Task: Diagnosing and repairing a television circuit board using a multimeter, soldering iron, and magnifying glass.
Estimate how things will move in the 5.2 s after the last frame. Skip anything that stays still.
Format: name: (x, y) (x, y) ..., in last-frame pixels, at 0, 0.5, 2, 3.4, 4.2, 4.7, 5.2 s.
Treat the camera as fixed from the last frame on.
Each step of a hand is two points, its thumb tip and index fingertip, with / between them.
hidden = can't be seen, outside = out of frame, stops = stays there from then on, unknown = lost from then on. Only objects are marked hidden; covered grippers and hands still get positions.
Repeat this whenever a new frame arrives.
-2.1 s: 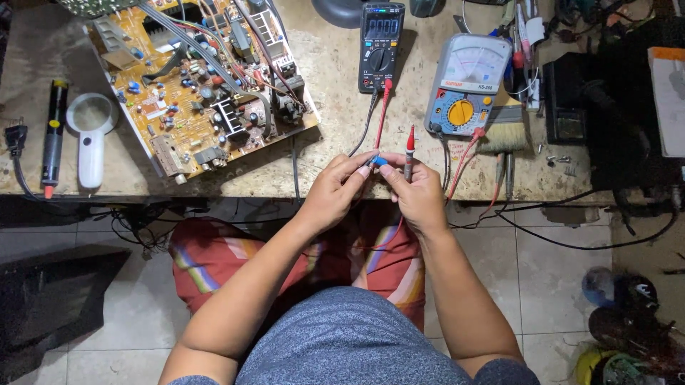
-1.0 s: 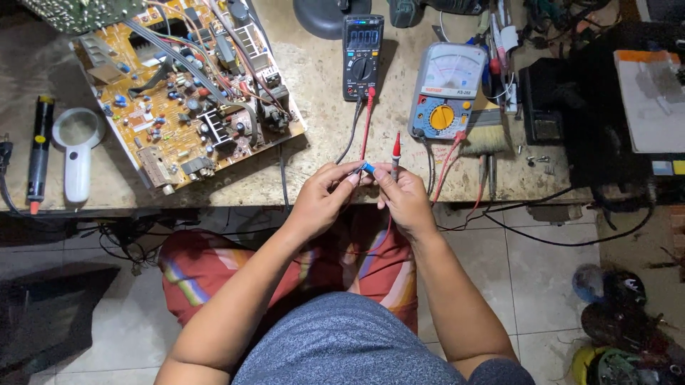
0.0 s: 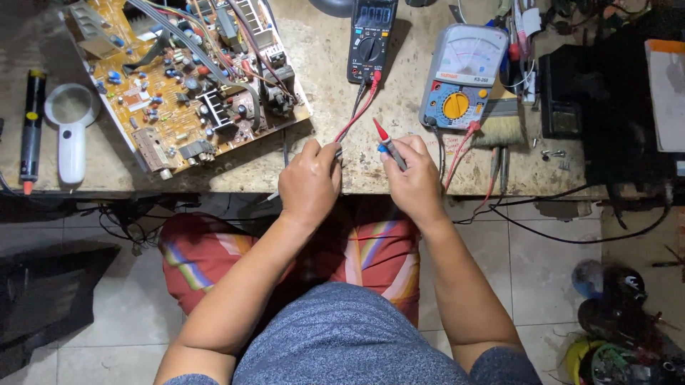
small blue capacitor: (381, 149) (365, 148) (367, 148) (368, 141) (367, 147) stops
red-tipped multimeter probe: (393, 151) (377, 143) (429, 149) (430, 153) (437, 146) (424, 150) (422, 149)
black-tipped multimeter probe: (310, 173) (332, 164) (329, 163) (324, 146) (330, 149) stops
left hand: (336, 161)/(336, 149) (341, 165)/(343, 144) (358, 153)/(354, 138) (354, 144)/(350, 137) (362, 154)/(353, 150) stops
right hand: (384, 155)/(382, 144) (367, 156)/(369, 146) (431, 162)/(421, 148) (413, 142)/(417, 122) (415, 142)/(411, 139) (401, 152)/(400, 149) (398, 150)/(398, 148)

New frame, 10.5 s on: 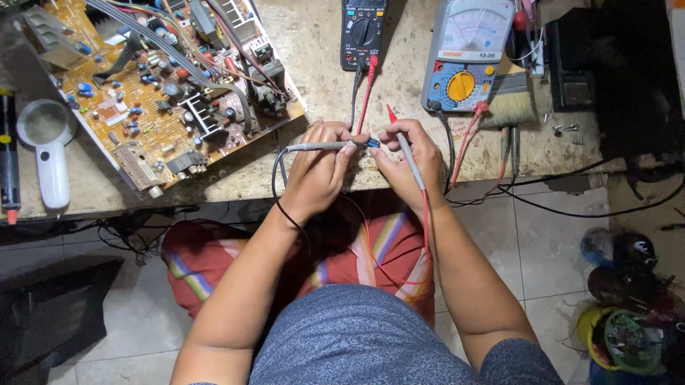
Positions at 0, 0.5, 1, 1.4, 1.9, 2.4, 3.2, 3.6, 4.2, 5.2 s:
red-tipped multimeter probe: (407, 151) (406, 154) (405, 154) (406, 153) (406, 153) (405, 153) (438, 150) (434, 130) (424, 131) (425, 130)
black-tipped multimeter probe: (324, 145) (320, 146) (317, 147) (318, 147) (319, 146) (320, 146) (334, 150) stops
left hand: (356, 145)/(350, 143) (355, 144)/(347, 140) (352, 140)/(344, 136) (353, 140)/(345, 137) (353, 141)/(345, 138) (354, 141)/(346, 138) (368, 151)/(357, 146) stops
right hand: (375, 151)/(388, 132) (379, 151)/(386, 135) (380, 151)/(385, 135) (380, 151)/(385, 135) (380, 151)/(386, 134) (379, 150)/(385, 136) (421, 129)/(412, 114) (410, 130)/(403, 130) (399, 133)/(393, 139) (398, 132)/(392, 139)

